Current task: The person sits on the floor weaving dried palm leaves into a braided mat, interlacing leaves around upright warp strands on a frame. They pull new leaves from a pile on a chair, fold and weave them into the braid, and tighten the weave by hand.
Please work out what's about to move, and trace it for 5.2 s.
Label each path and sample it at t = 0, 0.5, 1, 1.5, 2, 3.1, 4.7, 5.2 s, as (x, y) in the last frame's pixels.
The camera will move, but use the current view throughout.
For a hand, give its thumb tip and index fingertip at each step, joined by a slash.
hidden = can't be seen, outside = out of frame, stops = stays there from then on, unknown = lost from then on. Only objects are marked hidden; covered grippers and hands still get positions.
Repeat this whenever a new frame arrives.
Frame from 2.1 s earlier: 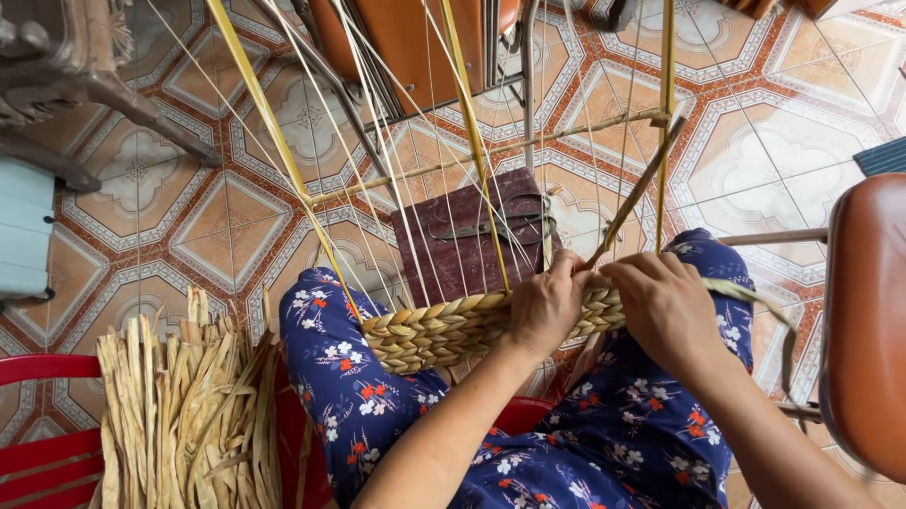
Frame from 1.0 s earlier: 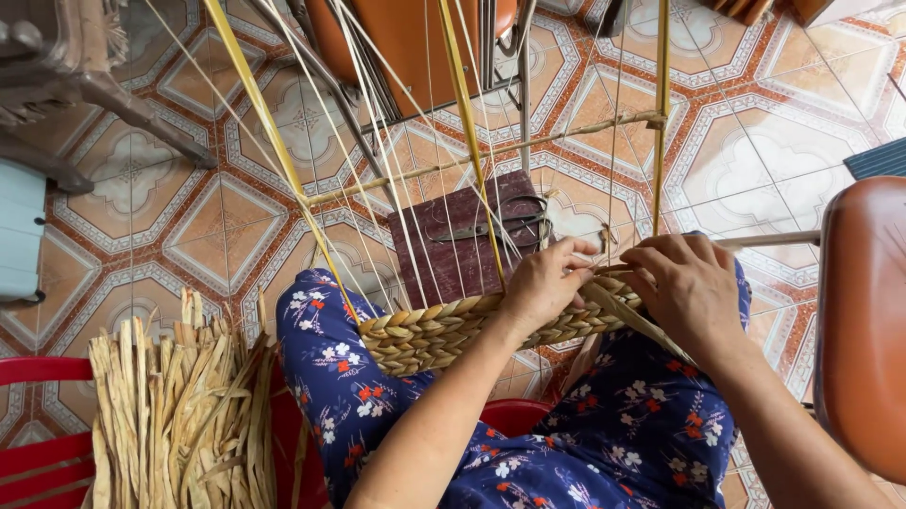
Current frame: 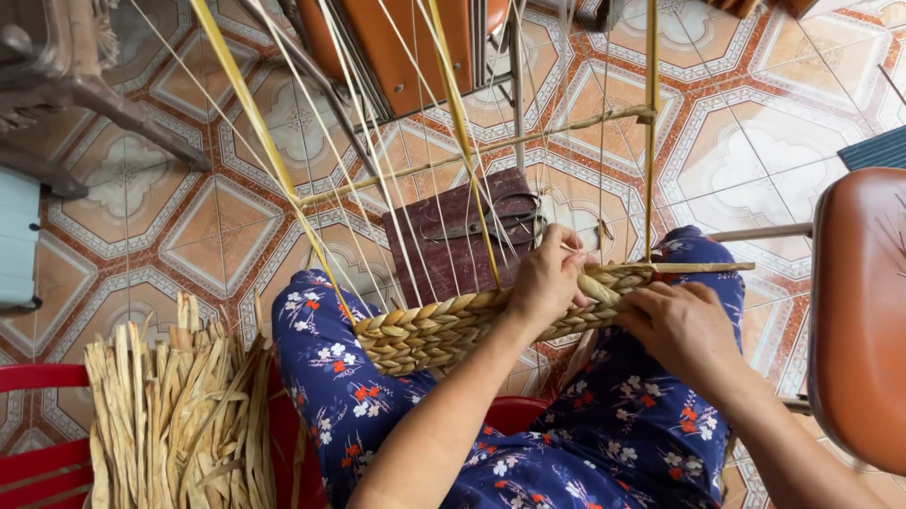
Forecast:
short brown dried leaf: (679, 267) (704, 257) (674, 269) (638, 284) stops
long pale greenish dried leaf: (602, 293) (681, 208) (762, 225) (799, 254) (804, 256) (809, 276) hidden (708, 287)
long tan dried leaf: hidden hidden hidden hidden hidden hidden (203, 451) (358, 419)
left hand: (581, 251)/(577, 248) (592, 264)/(583, 266) (596, 265)/(595, 268) (569, 223)/(583, 226) (610, 263)/(616, 260) (616, 247)/(623, 246) (193, 368)/(193, 364) (525, 327)/(530, 327)
right hand: (626, 306)/(635, 294) (616, 269)/(610, 258) (673, 242)/(647, 242) (660, 266)/(672, 260) (646, 294)/(648, 281) (649, 264)/(663, 259) unknown

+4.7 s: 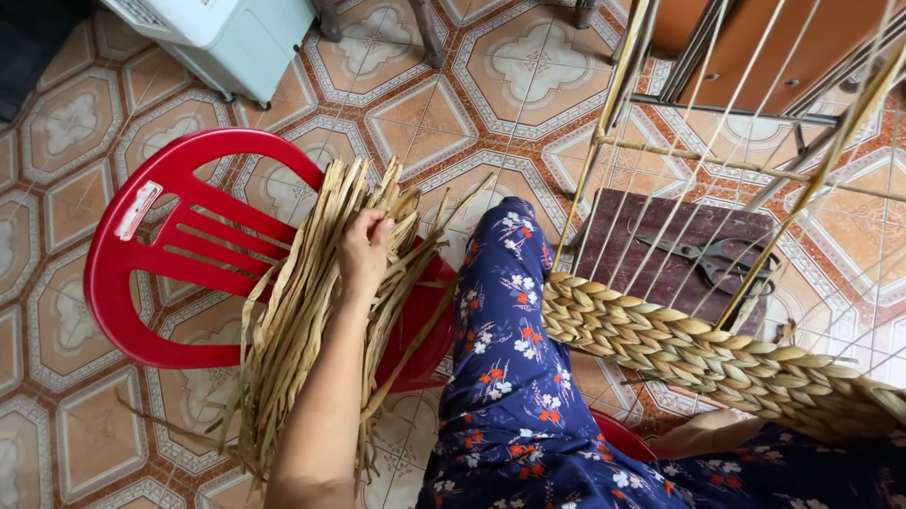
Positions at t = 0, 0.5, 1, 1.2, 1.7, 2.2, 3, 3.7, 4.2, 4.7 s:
long pale greenish dried leaf: hidden outside outside outside outside outside outside outside (898, 366) outside
long tan dried leaf: (361, 290) (530, 347) outside outside outside outside outside outside outside outside
left hand: (388, 221)/(387, 218) (788, 367)/(780, 370) (878, 376)/(887, 360) (894, 373)/(885, 367) (877, 383)/(880, 384) (882, 361)/(878, 354) (905, 358)/(885, 355) (891, 347)/(885, 353) (869, 355)/(863, 360) outside

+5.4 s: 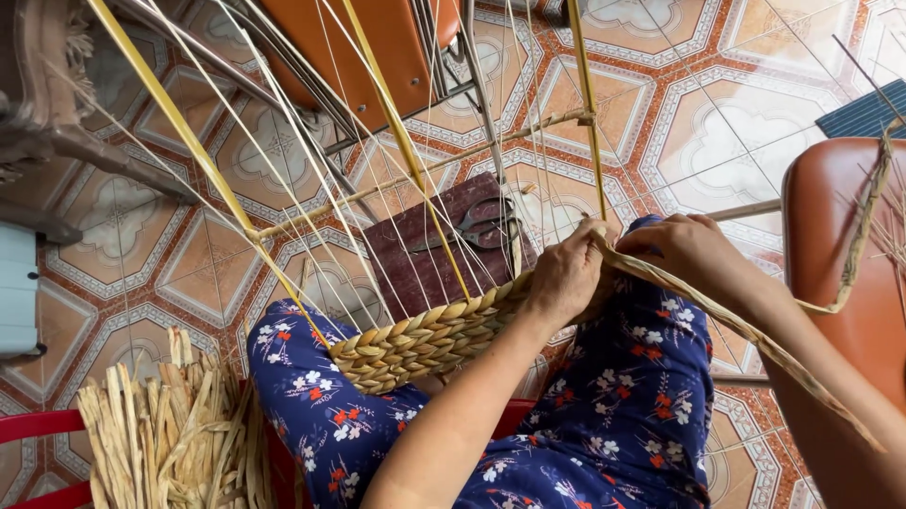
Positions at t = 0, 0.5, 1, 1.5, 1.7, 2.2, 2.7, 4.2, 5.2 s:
long pale greenish dried leaf: (736, 325) (742, 330) (742, 335) (740, 306) (722, 275) (685, 298) (654, 318) (477, 398) (463, 353)
long tan dried leaf: (835, 307) (837, 235) (583, 206) (561, 186) (557, 195) (551, 280) (562, 375) (513, 231) (430, 239)
left hand: (602, 236)/(611, 236) (600, 243)/(597, 233) (609, 234)/(588, 231) (600, 240)/(586, 245) (621, 267)/(592, 242) (575, 332)/(577, 333) (578, 498)/(572, 488) (560, 266)/(545, 246) (544, 251)/(563, 246)
right hand: (629, 263)/(620, 247) (602, 243)/(620, 235) (599, 241)/(594, 225) (611, 252)/(614, 233) (620, 258)/(615, 223) (597, 264)/(585, 232) (592, 249)/(592, 233) (593, 250)/(580, 235) (574, 247)/(573, 234)

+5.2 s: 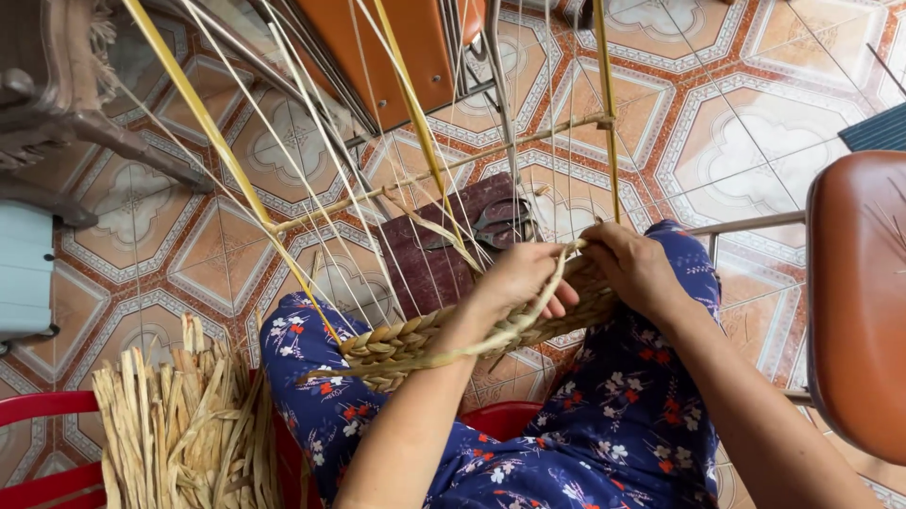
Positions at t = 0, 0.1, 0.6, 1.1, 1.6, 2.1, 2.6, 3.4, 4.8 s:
long pale greenish dried leaf: (474, 349) (473, 354) (478, 276) (450, 297) (450, 326) (439, 332) (407, 295) (399, 330) (389, 363)
long tan dried leaf: (446, 236) (434, 233) (463, 251) (494, 271) (527, 292) (481, 295) (498, 293) (440, 318) (421, 256)
flat white binding strip: (326, 134) (326, 134) (359, 230) (436, 251) hidden hidden hidden hidden hidden
left hand: (559, 252)/(577, 249) (565, 267)/(584, 239) (555, 252)/(565, 220) (516, 290)/(510, 279) (494, 310)/(486, 302) (384, 332)/(381, 342) (472, 309)/(469, 303) (552, 290)/(554, 274) (518, 291)/(512, 286)
right hand: (589, 249)/(588, 237) (596, 249)/(592, 234) (585, 252)/(582, 252) (600, 234)/(600, 236) (704, 167)/(700, 165) (581, 251)/(587, 244) (622, 269)/(625, 251) (582, 259)/(578, 243) (564, 257)/(570, 248)

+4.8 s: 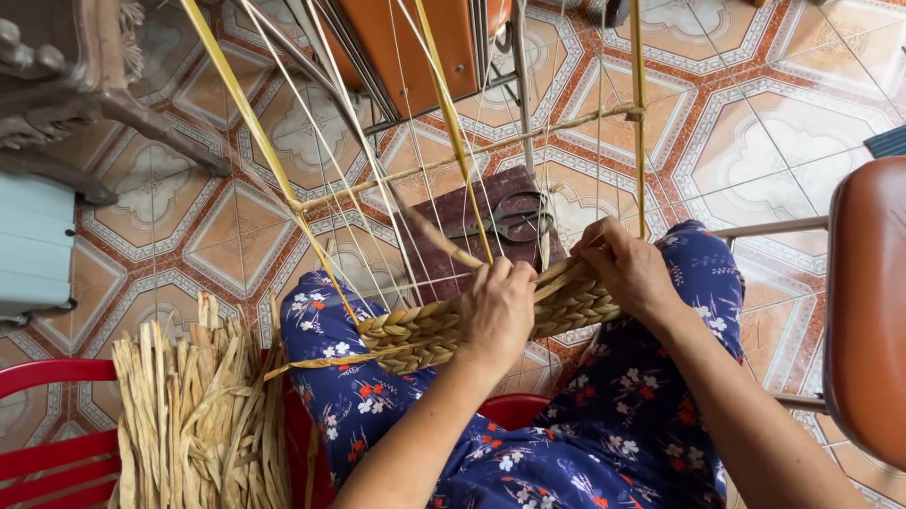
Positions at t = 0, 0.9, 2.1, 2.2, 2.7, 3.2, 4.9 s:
long pale greenish dried leaf: (403, 349) (434, 247) (518, 337) (521, 330) (518, 331) hidden hidden
long tan dried leaf: (442, 243) (428, 267) (448, 173) (434, 176) (366, 248) (365, 269) (369, 264)
flat white binding strip: hidden hidden (458, 239) (478, 286) hidden hidden (469, 213)
left hand: (534, 284)/(529, 279) (545, 288)/(532, 270) (495, 260)/(472, 199) (531, 275)/(507, 227) (506, 274)/(497, 276) (537, 299)/(544, 262) (558, 277)/(540, 284)
right hand: (584, 252)/(589, 243) (564, 254)/(568, 246) (556, 252)/(553, 249) (558, 257)/(554, 254) (564, 248)/(567, 241) (564, 252)/(564, 245) outside

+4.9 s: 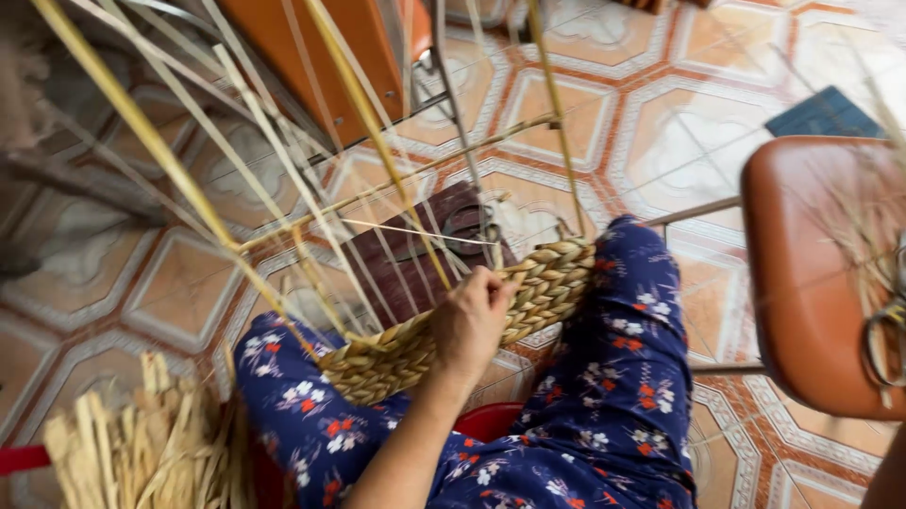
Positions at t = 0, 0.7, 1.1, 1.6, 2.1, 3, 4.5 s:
long pale greenish dried leaf: hidden (387, 353) (387, 353) (387, 353) (387, 353) (469, 258) (411, 280)
long tan dried leaf: (323, 297) (328, 297) (328, 302) (326, 304) (330, 306) (351, 358) hidden
flat white binding strip: (418, 233) (513, 377) (356, 283) (362, 253) (386, 202) hidden hidden
thin pale warp stick: hidden (549, 130) (488, 153) (474, 166) stops
left hand: (512, 284)/(496, 293) (518, 292)/(509, 300) (518, 293)/(498, 266) (508, 283)/(501, 265) (484, 289)/(479, 277) (500, 274)/(501, 273) (472, 250)/(475, 252)
right hand: (827, 217)/(824, 224) (539, 150)/(541, 150) (482, 204)/(481, 195) (489, 234)/(487, 230) (497, 276)/(486, 254) (503, 257)/(503, 262) (493, 265)/(492, 266)

